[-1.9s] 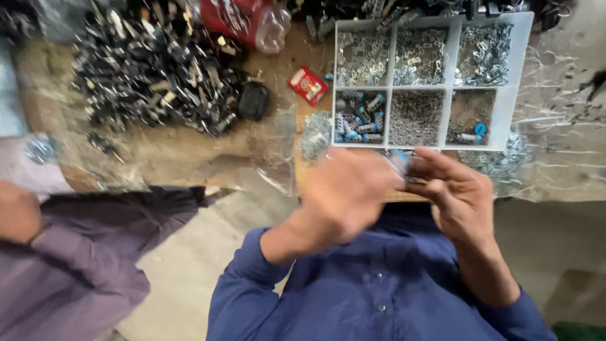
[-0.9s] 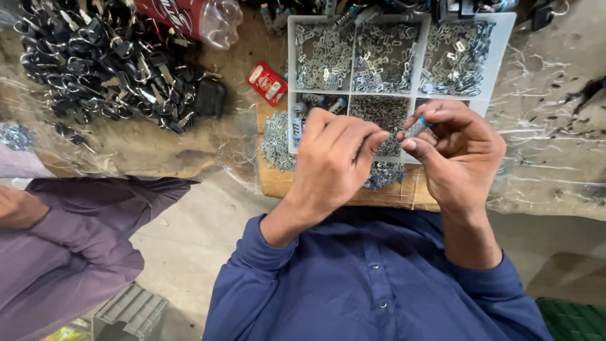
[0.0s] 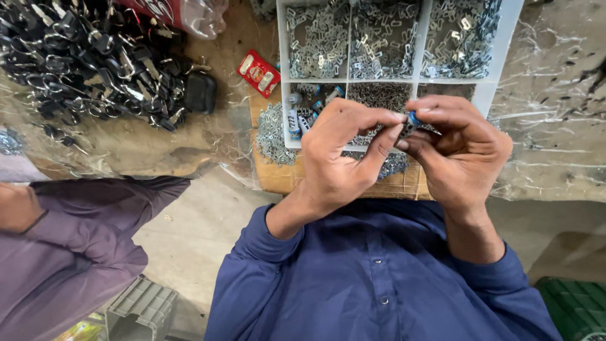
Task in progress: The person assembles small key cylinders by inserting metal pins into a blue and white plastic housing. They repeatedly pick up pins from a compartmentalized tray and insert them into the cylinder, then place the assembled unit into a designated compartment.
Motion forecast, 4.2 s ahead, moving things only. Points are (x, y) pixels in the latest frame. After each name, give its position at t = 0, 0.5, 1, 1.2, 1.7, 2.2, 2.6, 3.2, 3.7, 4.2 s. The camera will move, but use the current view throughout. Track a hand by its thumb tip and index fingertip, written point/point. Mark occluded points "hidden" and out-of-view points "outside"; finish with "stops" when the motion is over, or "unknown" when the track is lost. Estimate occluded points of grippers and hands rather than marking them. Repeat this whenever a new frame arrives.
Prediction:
blue-capped lock cylinder: (409, 124) (418, 110) (424, 116) (421, 119) (414, 127) (407, 130) (408, 133) (419, 125) stops
left hand: (393, 128)/(393, 116) (381, 116)/(378, 112) (387, 115)/(387, 110) (392, 119)/(388, 116) (400, 130)/(398, 118) (398, 135)/(390, 131) (394, 134)/(378, 128) (402, 122)/(401, 113) (405, 133)/(401, 115) (413, 138)/(410, 123)
right hand: (405, 134)/(420, 117) (413, 120)/(426, 100) (417, 123)/(435, 106) (413, 129)/(435, 109) (407, 138)/(424, 123) (403, 137)/(417, 130) (402, 139)/(416, 131) (418, 132)/(433, 111) (420, 133)/(439, 114) (411, 132)/(433, 123)

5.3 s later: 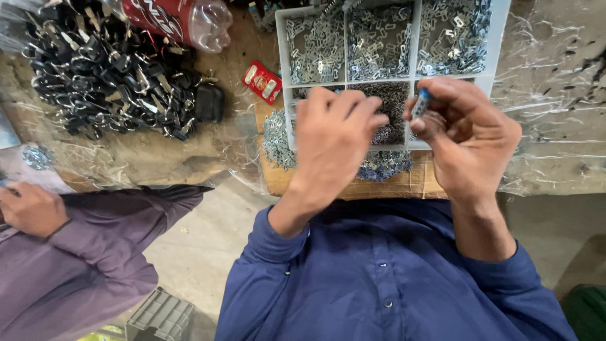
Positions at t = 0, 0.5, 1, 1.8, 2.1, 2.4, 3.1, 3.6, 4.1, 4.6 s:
blue-capped lock cylinder: (420, 103) (405, 116) (398, 125) (396, 124) (397, 114) (398, 106) (385, 104) (403, 91) (405, 107) (400, 100)
left hand: (380, 120)/(376, 102) (392, 121)/(386, 109) (384, 129)/(371, 123) (383, 129)/(366, 123) (383, 117)/(367, 117) (389, 108)/(372, 106) (385, 122)/(374, 108) (378, 112)/(372, 97) (392, 115)/(388, 109) (385, 118)/(385, 108)
right hand: (413, 118)/(426, 93) (402, 126)/(415, 113) (395, 133)/(406, 119) (391, 133)/(407, 118) (393, 125)/(408, 112) (390, 115)/(408, 101) (392, 119)/(392, 103) (406, 101)/(412, 76) (397, 116)/(420, 99) (400, 107)/(409, 92)

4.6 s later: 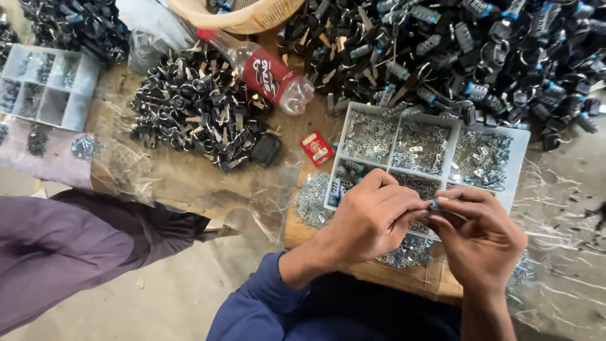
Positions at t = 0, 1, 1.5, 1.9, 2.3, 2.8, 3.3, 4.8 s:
blue-capped lock cylinder: (431, 206) (438, 196) (437, 201) (438, 205) (434, 210) (428, 217) (565, 308) (490, 310)
left hand: (419, 213)/(422, 204) (402, 201)/(415, 191) (425, 207)/(422, 198) (423, 213)/(424, 201) (420, 219)/(421, 206) (419, 231)/(419, 215) (541, 263)/(552, 240) outside
right hand: (429, 212)/(440, 201) (433, 210)/(446, 188) (431, 209)/(447, 198) (434, 212)/(447, 201) (431, 219)/(441, 206) (425, 227)/(434, 214) (541, 323)/(572, 315) (477, 320)/(499, 314)

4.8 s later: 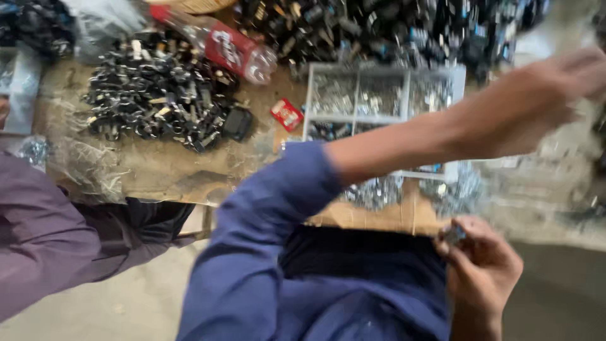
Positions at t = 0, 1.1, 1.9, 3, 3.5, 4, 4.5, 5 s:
blue-capped lock cylinder: (454, 235) (492, 227) (460, 265) (420, 276) (390, 268) (357, 284) (370, 267) (365, 268)
black-headed keys on a ring: hidden (470, 235) (456, 227) stops
left hand: outside (449, 241)/(459, 231) (365, 252)/(374, 238) (388, 249)/(397, 224) (365, 258)/(367, 248) (357, 274)/(351, 256) (317, 208)/(308, 193) (324, 230)/(314, 198)
right hand: (446, 247)/(462, 235) (478, 234)/(506, 227) (451, 272)/(473, 253) (412, 287)/(427, 269) (385, 282)/(395, 258) (364, 295)/(362, 274) (367, 278)/(370, 252) (365, 278)/(367, 256)

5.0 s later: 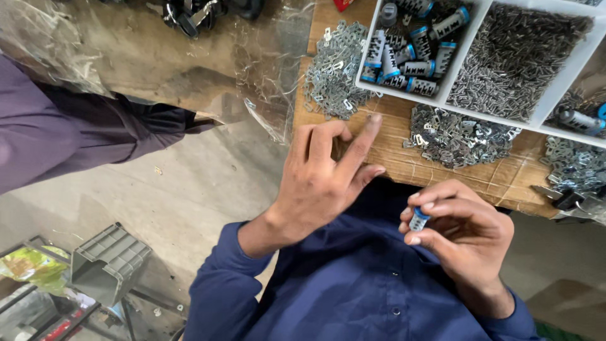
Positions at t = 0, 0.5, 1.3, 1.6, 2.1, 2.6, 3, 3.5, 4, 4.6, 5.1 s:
blue-capped lock cylinder: (418, 220) (415, 209) (400, 237) (434, 223) (438, 221) (415, 248) (444, 229) (427, 215) (410, 222) (424, 225) (440, 218)
left hand: (374, 168)/(370, 124) (364, 152)/(382, 135) (404, 232)/(406, 214) (372, 172)/(375, 143) (415, 231)/(434, 232) (426, 255)/(436, 238) (383, 177)/(396, 166) (372, 186)/(386, 180) (393, 234)/(419, 230) (378, 169)/(368, 119) (436, 224)/(456, 221)
right hand: (414, 229)/(425, 207) (411, 223)/(424, 200) (401, 237)/(407, 211) (424, 234)/(440, 206) (430, 231)/(450, 209) (412, 250)/(424, 224) (436, 236)/(453, 213) (419, 226)/(436, 200) (408, 236)/(416, 211) (416, 234)/(429, 211) (431, 229)/(447, 209)

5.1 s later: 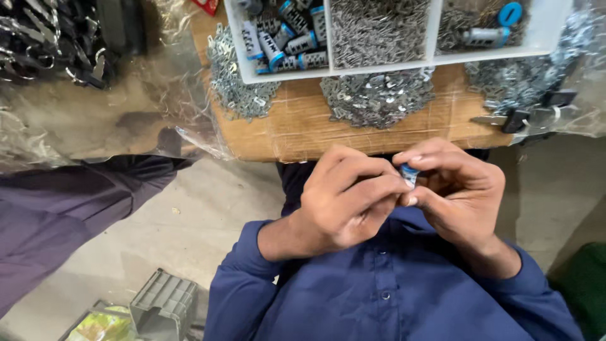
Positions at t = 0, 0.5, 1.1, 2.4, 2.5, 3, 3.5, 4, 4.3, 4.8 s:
blue-capped lock cylinder: (408, 176) (434, 203) (442, 179) (399, 147) (399, 149) hidden hidden hidden hidden hidden
black-headed keys on a ring: (535, 112) (535, 112) (535, 112) (342, 176) (340, 167) (376, 236) hidden hidden hidden hidden
left hand: (393, 185)/(403, 177) (428, 204)/(432, 184) (418, 182)/(427, 179) (365, 164)/(353, 154) (365, 160)/(353, 146) (349, 241)/(377, 251) (294, 6)/outside (368, 10)/outside outside outside
right hand: (403, 190)/(411, 165) (427, 220)/(442, 185) (438, 194)/(452, 162) (408, 150)/(405, 137) (413, 151)/(408, 136) (420, 199)/(415, 168) outside outside outside outside

